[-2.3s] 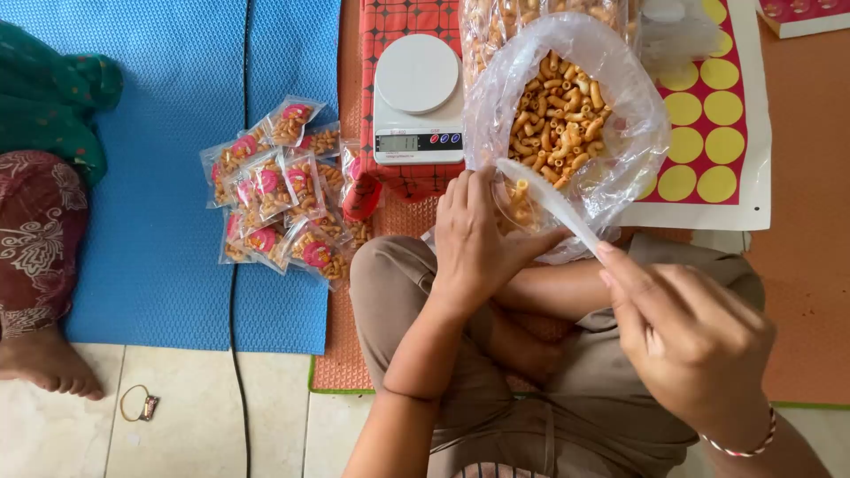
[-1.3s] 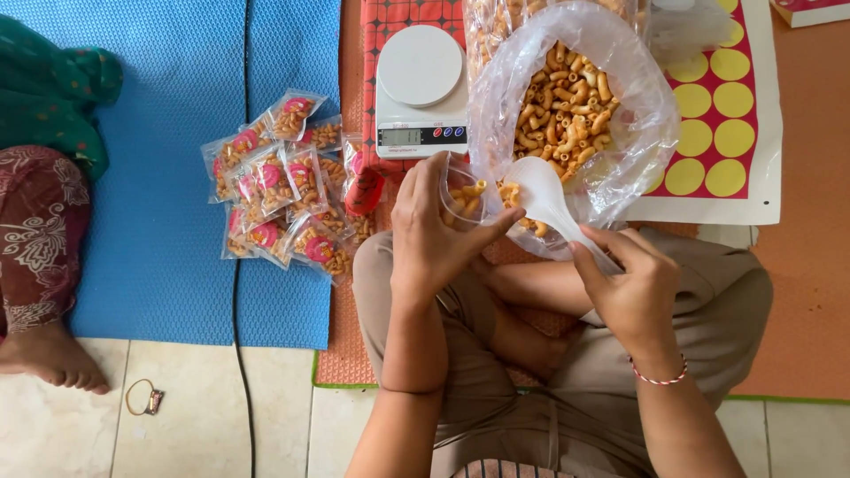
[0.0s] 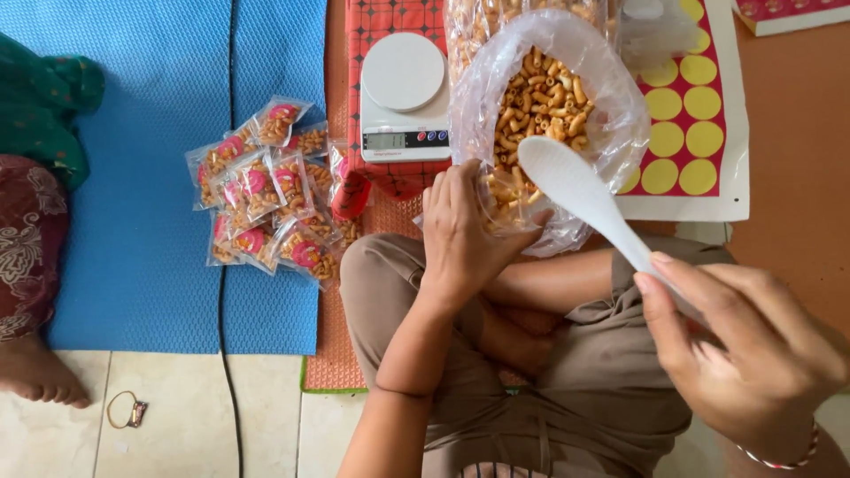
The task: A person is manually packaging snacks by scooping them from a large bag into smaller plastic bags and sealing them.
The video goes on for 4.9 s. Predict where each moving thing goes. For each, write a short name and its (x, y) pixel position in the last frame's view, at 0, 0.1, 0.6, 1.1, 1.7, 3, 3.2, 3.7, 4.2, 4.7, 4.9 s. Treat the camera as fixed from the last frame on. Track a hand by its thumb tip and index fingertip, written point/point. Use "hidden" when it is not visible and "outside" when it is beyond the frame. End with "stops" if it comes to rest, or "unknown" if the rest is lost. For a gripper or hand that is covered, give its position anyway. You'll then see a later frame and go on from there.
white plastic spoon: (598, 212) (593, 218) (580, 220) (535, 213) (562, 200) (541, 211) (539, 212) (542, 211) (597, 181) (538, 188) (531, 188)
small clear pouch with pink label: (509, 202) (502, 202) (462, 198) (444, 192) (463, 194) (440, 190) (441, 191) (452, 191) (479, 196) (489, 205) (489, 209)
left hand: (543, 213)/(478, 160) (532, 205)/(478, 164) (499, 215)/(452, 161) (489, 204)/(431, 152) (502, 213)/(449, 155) (486, 202)/(428, 152) (491, 200)/(433, 149) (496, 208)/(442, 151) (516, 218)/(461, 156) (534, 230)/(465, 159) (533, 243)/(470, 162)
right hand: (655, 269)/(666, 251) (650, 274)/(655, 257) (619, 271)/(622, 247) (553, 244)/(561, 231) (595, 233)/(608, 213) (563, 244)/(570, 229) (564, 245)/(569, 228) (568, 244)/(576, 227) (633, 232)/(652, 209) (559, 239)/(564, 206) (543, 238)/(543, 209)

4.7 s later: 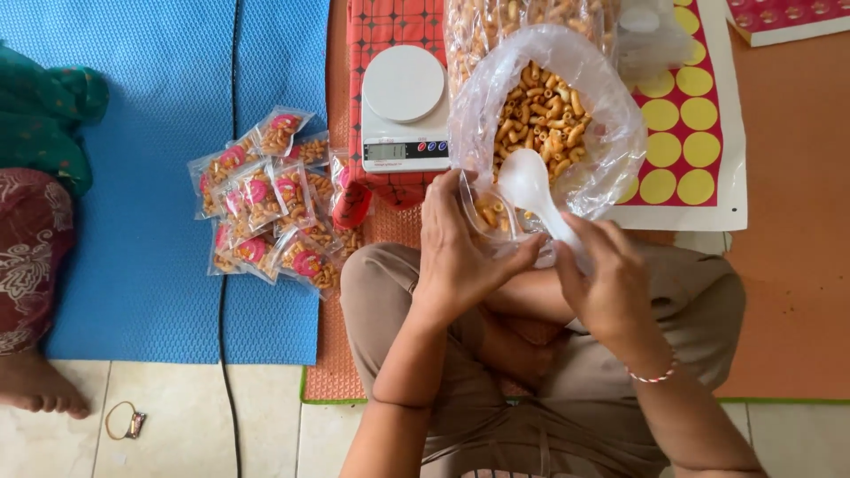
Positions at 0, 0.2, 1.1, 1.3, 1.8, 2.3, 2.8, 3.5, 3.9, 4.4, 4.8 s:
white plastic spoon: (539, 199) (533, 199) (515, 197) stops
small clear pouch with pink label: (491, 215) (491, 219) (545, 253) (546, 257) (547, 265) (544, 270) (548, 264) (554, 276) (556, 283) stops
left hand: (536, 240)/(469, 171) (534, 253)/(474, 174) (542, 300)/(533, 221) (551, 300)/(534, 254) (555, 298)/(537, 266) (554, 290)/(530, 279) (552, 288)/(545, 244) (562, 280)/(567, 244) (552, 266)/(562, 252) (555, 269)/(558, 254) (561, 279)/(560, 267)
right hand: (560, 248)/(565, 216) (544, 247)/(544, 219) (597, 252)/(599, 236) (583, 278)/(586, 241) (587, 278)/(596, 265) (573, 299)/(554, 268) (588, 281)/(579, 250) (586, 268)/(605, 244) (583, 263)/(591, 255) (576, 273)/(582, 259) (575, 277)/(582, 271)

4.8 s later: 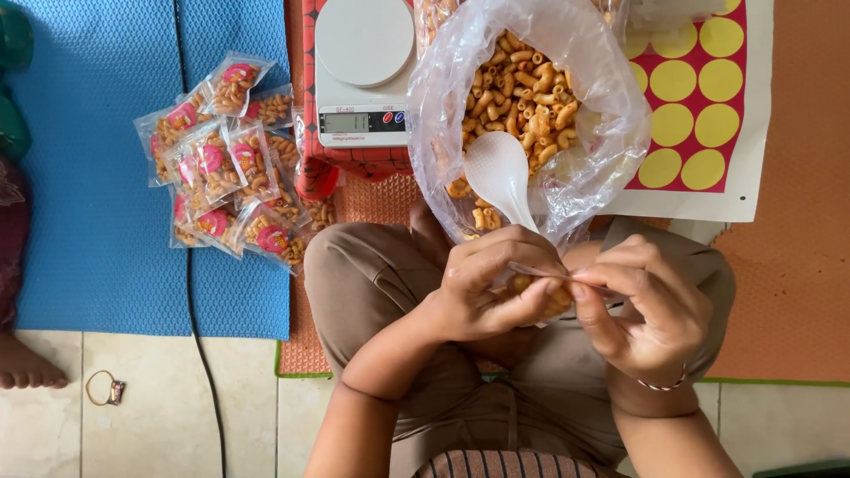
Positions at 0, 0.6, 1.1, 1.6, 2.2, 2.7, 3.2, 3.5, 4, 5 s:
small clear pouch with pink label: (542, 291) (530, 363) (549, 289) (305, 86) (368, 53) (368, 53) (368, 53) (371, 44) (225, 54) (203, 169)
left hand: (554, 284)/(554, 271) (540, 316)/(527, 245) (528, 335)/(524, 271) (328, 130)/(312, 114) (369, 61)/(329, 59) (316, 95)/(305, 87) (394, 88)/(306, 50) (388, 78)/(307, 59) (242, 88)/(196, 89) (482, 219)/(473, 190)
right hand: (570, 280)/(579, 274) (732, 365)/(601, 286) (612, 244)/(623, 239) (659, 245)/(709, 150) (643, 205)/(691, 134) (700, 191)/(746, 136) (698, 190)/(735, 140) (687, 188)/(719, 139) (711, 147)/(741, 105) (801, 27)/outside

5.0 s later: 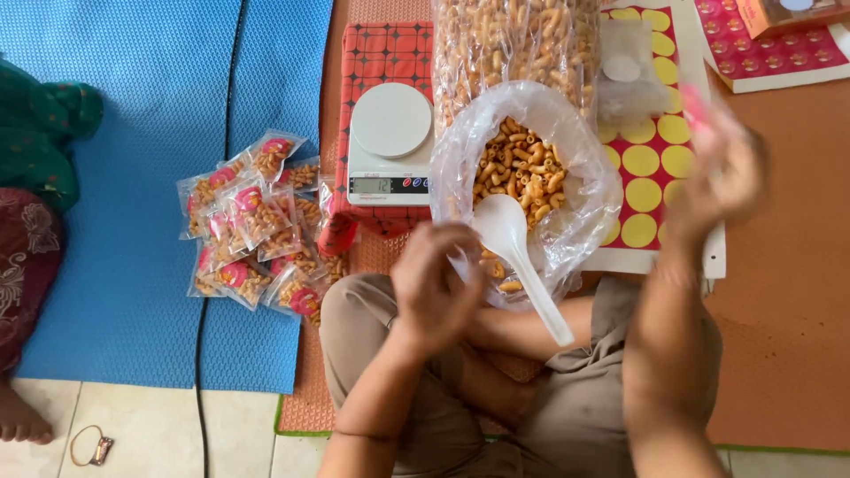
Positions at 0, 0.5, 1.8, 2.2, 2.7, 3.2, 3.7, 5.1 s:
white plastic spoon: (517, 255) (517, 255) (502, 241) (521, 251) (532, 258) (590, 241) (595, 223) (589, 232)
small clear pouch with pink label: (699, 117) (559, 327) (460, 337) (480, 327) (479, 324) (507, 248) (507, 228) (493, 240)
left hand: (483, 263)/(476, 237) (568, 334)/(548, 276) (493, 329)/(459, 311) (488, 326)/(487, 287) (496, 336)/(474, 294) (525, 263)/(480, 220) (524, 256)/(487, 207) (500, 266)/(472, 217)
right hand: (714, 126)/(705, 103) (567, 344)/(551, 302) (514, 287)/(524, 256) (558, 284)/(554, 256) (567, 290)/(563, 258) (638, 286)/(642, 244) (658, 287)/(666, 255) (636, 274)/(637, 236)

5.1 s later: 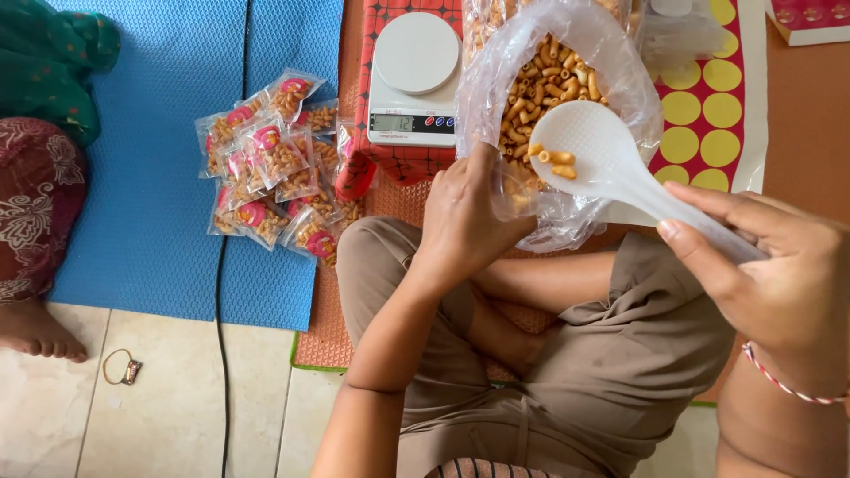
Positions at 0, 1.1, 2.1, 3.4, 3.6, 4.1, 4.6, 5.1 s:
white plastic spoon: (627, 179) (543, 211) (544, 202) (605, 196) (583, 187) (663, 236) (584, 307) (529, 316)
small clear pouch with pink label: (518, 190) (480, 193) (456, 194) (493, 205) (491, 243) (488, 247) (495, 295) (538, 258)
left hand: (523, 218)/(497, 163) (505, 211)/(470, 179) (489, 213)/(463, 141) (544, 219)/(504, 172) (535, 266)/(502, 207) (536, 284)/(513, 210) (512, 324)/(543, 285) (524, 291)/(558, 234)
right hand: (674, 228)/(680, 185) (566, 243)/(568, 226) (567, 238)/(570, 210) (600, 256)/(595, 255) (567, 248)/(543, 275) (584, 267)/(639, 209) (601, 297)/(586, 273) (563, 307)/(545, 289)

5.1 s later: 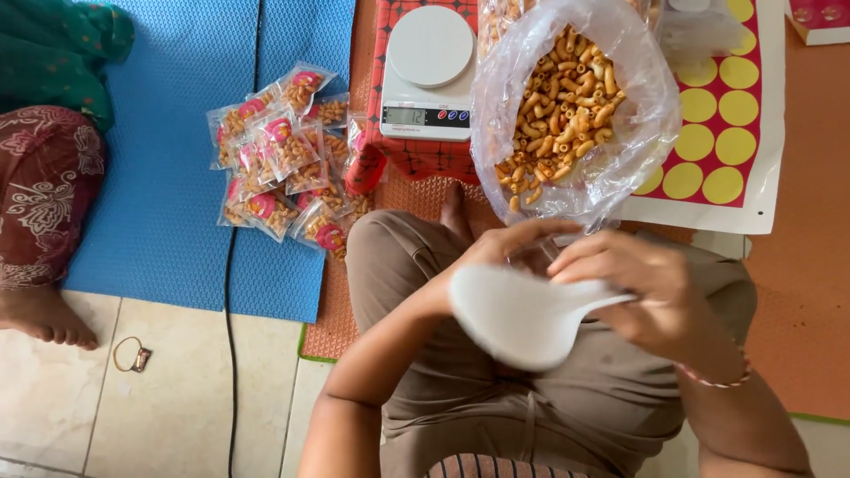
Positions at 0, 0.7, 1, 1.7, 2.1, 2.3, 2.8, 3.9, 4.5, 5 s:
white plastic spoon: (545, 311) (566, 117) (552, 179) (568, 202) (619, 198) (615, 210) (609, 187) (569, 208) (581, 208) (634, 196)
small clear pouch with pink label: (555, 252) (509, 245) (498, 234) (479, 223) (509, 212) (525, 212) (502, 191) (482, 194) (486, 197) (540, 188)
left hand: (540, 286)/(576, 229) (540, 286)/(531, 192) (527, 260)/(508, 191) (516, 247)/(484, 195) (529, 224)/(499, 176) (545, 222)/(513, 169) (519, 189)/(487, 166) (511, 205)/(470, 166) (513, 214)/(479, 173) (568, 205)/(527, 151)
right hand: (580, 303)/(562, 284) (587, 180)/(590, 130) (572, 221)/(572, 190) (581, 245)/(586, 216) (655, 246)/(666, 210) (664, 259)/(659, 220) (648, 251)/(649, 214) (590, 245)/(600, 215) (607, 248)/(613, 217) (652, 250)/(673, 223)

